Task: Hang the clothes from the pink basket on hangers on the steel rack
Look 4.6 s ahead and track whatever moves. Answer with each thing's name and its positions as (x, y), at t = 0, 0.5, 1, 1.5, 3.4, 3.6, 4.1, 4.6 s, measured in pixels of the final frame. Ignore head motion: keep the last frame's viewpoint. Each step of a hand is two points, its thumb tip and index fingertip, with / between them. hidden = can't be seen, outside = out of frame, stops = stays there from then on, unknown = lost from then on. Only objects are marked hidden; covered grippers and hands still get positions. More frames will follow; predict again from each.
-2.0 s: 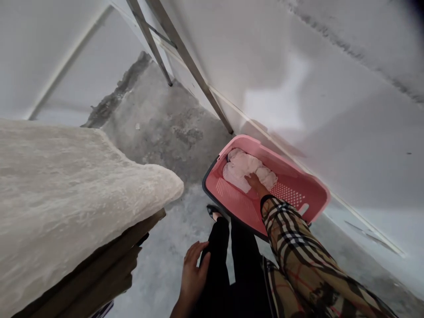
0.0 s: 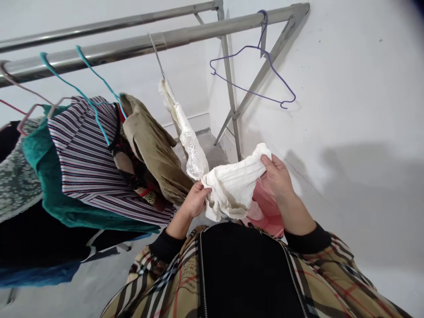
white knit top: (233, 184) (217, 184) (244, 192) (235, 180) (217, 196) (222, 204) (249, 192) (238, 193)
left hand: (216, 186)/(215, 181) (220, 178)/(215, 174) (207, 194)/(208, 188) (184, 190)/(185, 181) (233, 182)/(230, 186) (235, 189)/(229, 193) (226, 214)/(224, 209) (209, 199)/(207, 198)
right hand: (260, 156)/(254, 154) (230, 196)/(226, 193) (270, 162)/(263, 164) (270, 151)/(270, 153) (238, 183)/(233, 169) (226, 198)/(221, 186) (255, 176)/(253, 175) (273, 170)/(271, 171)

